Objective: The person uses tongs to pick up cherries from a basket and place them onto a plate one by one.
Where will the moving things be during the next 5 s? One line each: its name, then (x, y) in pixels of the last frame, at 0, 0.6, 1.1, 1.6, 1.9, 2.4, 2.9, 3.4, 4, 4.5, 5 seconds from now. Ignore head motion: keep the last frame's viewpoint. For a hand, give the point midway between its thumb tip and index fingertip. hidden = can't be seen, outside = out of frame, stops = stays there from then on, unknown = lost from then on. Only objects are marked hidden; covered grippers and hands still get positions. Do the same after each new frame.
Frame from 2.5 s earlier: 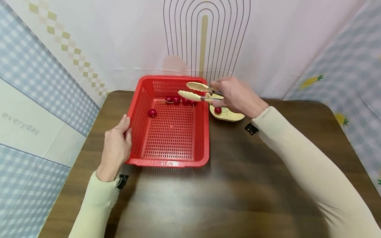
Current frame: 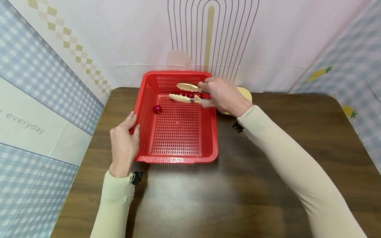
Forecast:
cream-tipped kitchen tongs: (193, 95) (189, 96) (185, 97) (183, 99) (181, 103) (178, 105) (176, 106) (174, 107) stops
right hand: (200, 99) (196, 99) (192, 100) (190, 103) (189, 105) (185, 106) (182, 107) (178, 109) stops

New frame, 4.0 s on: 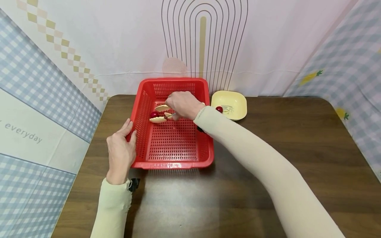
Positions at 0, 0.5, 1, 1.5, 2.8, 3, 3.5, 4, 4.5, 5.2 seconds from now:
cream-tipped kitchen tongs: (167, 114) (167, 114) (169, 113) (174, 110) (196, 106) (198, 105) (203, 104) (210, 103) (211, 103) (215, 106)
dark red cherry: (154, 115) (154, 114) (156, 113) (161, 110) (176, 101) (177, 100) (183, 97) (190, 94) (192, 92) (196, 94)
right hand: (174, 115) (174, 115) (176, 115) (182, 112) (204, 109) (206, 109) (210, 107) (215, 109) (217, 110) (221, 111)

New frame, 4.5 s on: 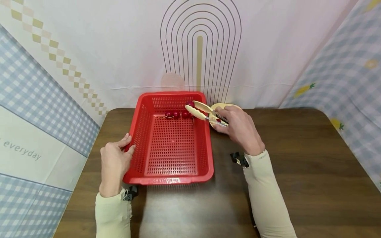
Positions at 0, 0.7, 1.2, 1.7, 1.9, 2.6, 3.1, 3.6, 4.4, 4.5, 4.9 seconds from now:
cream-tipped kitchen tongs: (210, 114) (213, 117) (219, 115) (225, 115) (228, 115) (232, 117) stops
dark red cherry: (190, 104) (194, 106) (201, 104) (207, 102) (210, 101) (216, 105) (218, 108) (217, 111) (218, 111) (219, 111) hidden
right hand: (215, 121) (220, 122) (226, 120) (231, 118) (233, 117) (237, 119) (238, 122) (236, 125) (238, 126) stops

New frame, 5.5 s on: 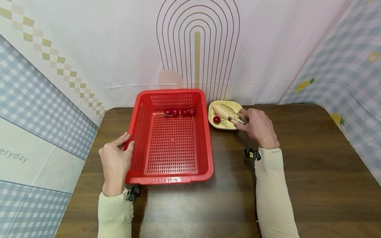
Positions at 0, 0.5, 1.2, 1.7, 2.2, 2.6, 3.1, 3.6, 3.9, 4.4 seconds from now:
cream-tipped kitchen tongs: (232, 116) (233, 115) (231, 111) (229, 107) (224, 103) (217, 103) (212, 104) (207, 106) (205, 106) (203, 107)
right hand: (239, 122) (238, 120) (239, 117) (238, 113) (232, 109) (224, 108) (219, 109) (214, 111) (213, 112) (209, 112)

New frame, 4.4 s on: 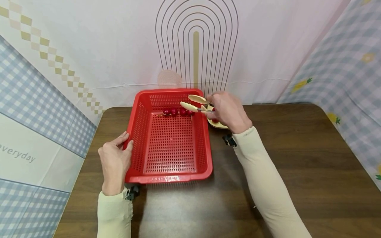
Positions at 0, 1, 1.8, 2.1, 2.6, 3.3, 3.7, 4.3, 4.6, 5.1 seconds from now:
cream-tipped kitchen tongs: (202, 106) (195, 107) (191, 113) (190, 114) (188, 114) (188, 114) (188, 115) (189, 121) stops
dark red cherry: (190, 112) (190, 112) (190, 112) (190, 112) (190, 116) (191, 120) (191, 123) hidden hidden hidden
right hand: (208, 111) (205, 109) (201, 106) (199, 107) (197, 108) (197, 107) (198, 107) (196, 112) stops

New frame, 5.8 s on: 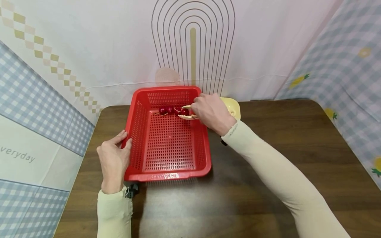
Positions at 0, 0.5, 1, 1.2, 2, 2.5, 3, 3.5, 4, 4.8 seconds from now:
cream-tipped kitchen tongs: (192, 114) (195, 114) (197, 115) (198, 116) (199, 116) (199, 117) (200, 118) (201, 118) (204, 117) (206, 115)
right hand: (202, 110) (206, 111) (207, 116) (207, 117) (206, 119) (205, 121) (205, 121) (206, 121) (210, 120) (212, 118)

